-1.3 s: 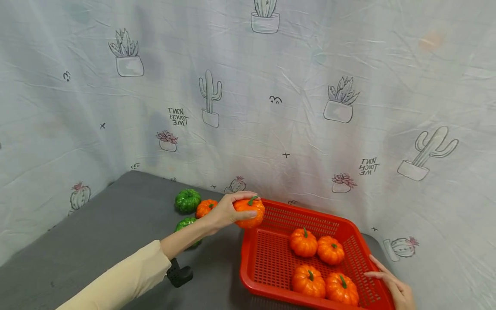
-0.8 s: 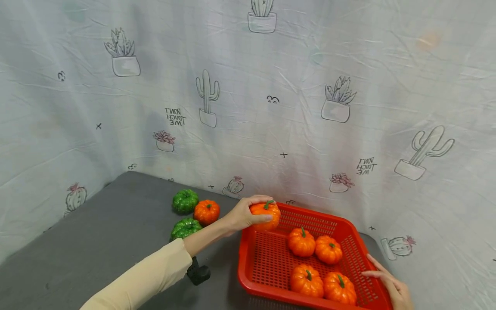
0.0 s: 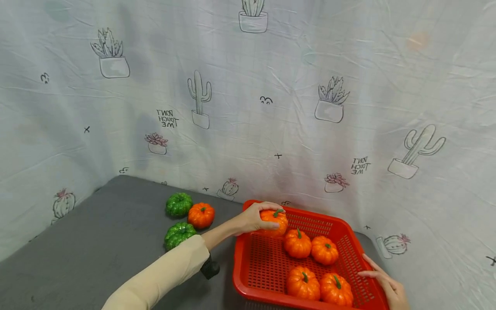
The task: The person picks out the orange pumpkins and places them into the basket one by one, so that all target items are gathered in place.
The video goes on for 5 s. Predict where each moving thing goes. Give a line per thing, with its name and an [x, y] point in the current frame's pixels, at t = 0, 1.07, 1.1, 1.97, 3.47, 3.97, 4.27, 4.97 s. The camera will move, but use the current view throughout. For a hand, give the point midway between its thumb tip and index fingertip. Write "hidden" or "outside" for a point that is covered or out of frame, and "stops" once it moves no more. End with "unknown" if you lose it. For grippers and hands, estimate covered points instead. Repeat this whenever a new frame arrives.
small orange pumpkin: [273, 223] [279, 226] [278, 225] [274, 222] [269, 240] [267, 240] stops
left hand: [280, 221] [286, 223] [286, 222] [281, 223] [274, 245] [271, 246] [270, 246] [267, 242]

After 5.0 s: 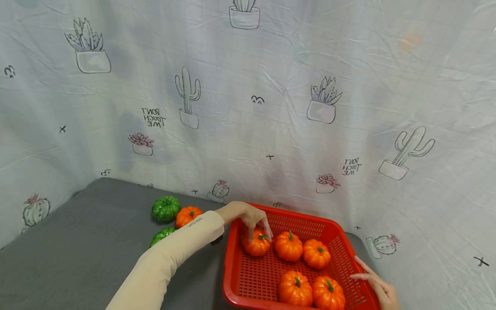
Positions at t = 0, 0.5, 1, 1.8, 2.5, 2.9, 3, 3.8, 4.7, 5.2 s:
left hand: [259, 246] [260, 246] [258, 244] [259, 244] [258, 226] [240, 206] [229, 202] [185, 211] [192, 210] [191, 208]

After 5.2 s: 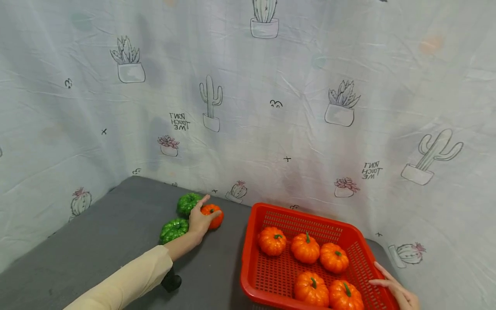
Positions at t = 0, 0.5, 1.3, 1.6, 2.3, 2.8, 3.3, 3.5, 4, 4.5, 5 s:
small orange pumpkin: [212, 216] [214, 217] [215, 220] [215, 220] [217, 221] [216, 215] [218, 218] [221, 222] [240, 239] [261, 252] [272, 260]
left hand: [212, 205] [214, 213] [218, 213] [221, 214] [224, 217] [225, 211] [230, 214] [232, 219] [253, 237] [277, 251] [287, 261]

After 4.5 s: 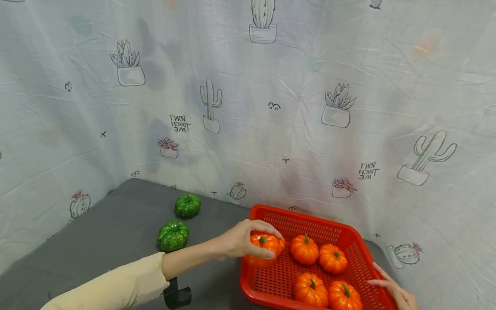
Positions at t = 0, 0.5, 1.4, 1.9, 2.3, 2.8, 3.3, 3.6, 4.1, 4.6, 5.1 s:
small orange pumpkin: [262, 249] [272, 258] [278, 271] [279, 268] [274, 276] [268, 280] stops
left hand: [277, 250] [286, 260] [287, 279] [287, 278] [279, 285] [273, 290] [271, 293] [271, 294] [268, 293] [267, 289] [268, 288]

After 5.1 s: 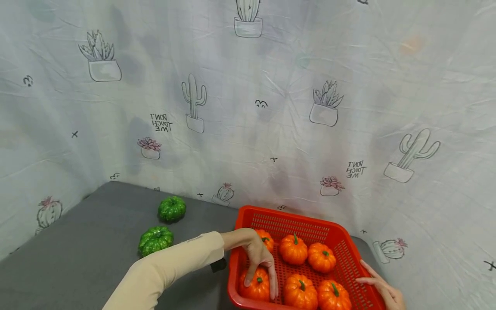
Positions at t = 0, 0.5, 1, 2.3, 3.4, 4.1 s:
left hand: [257, 292] [258, 293] [258, 291] [262, 282] [271, 256] [248, 245]

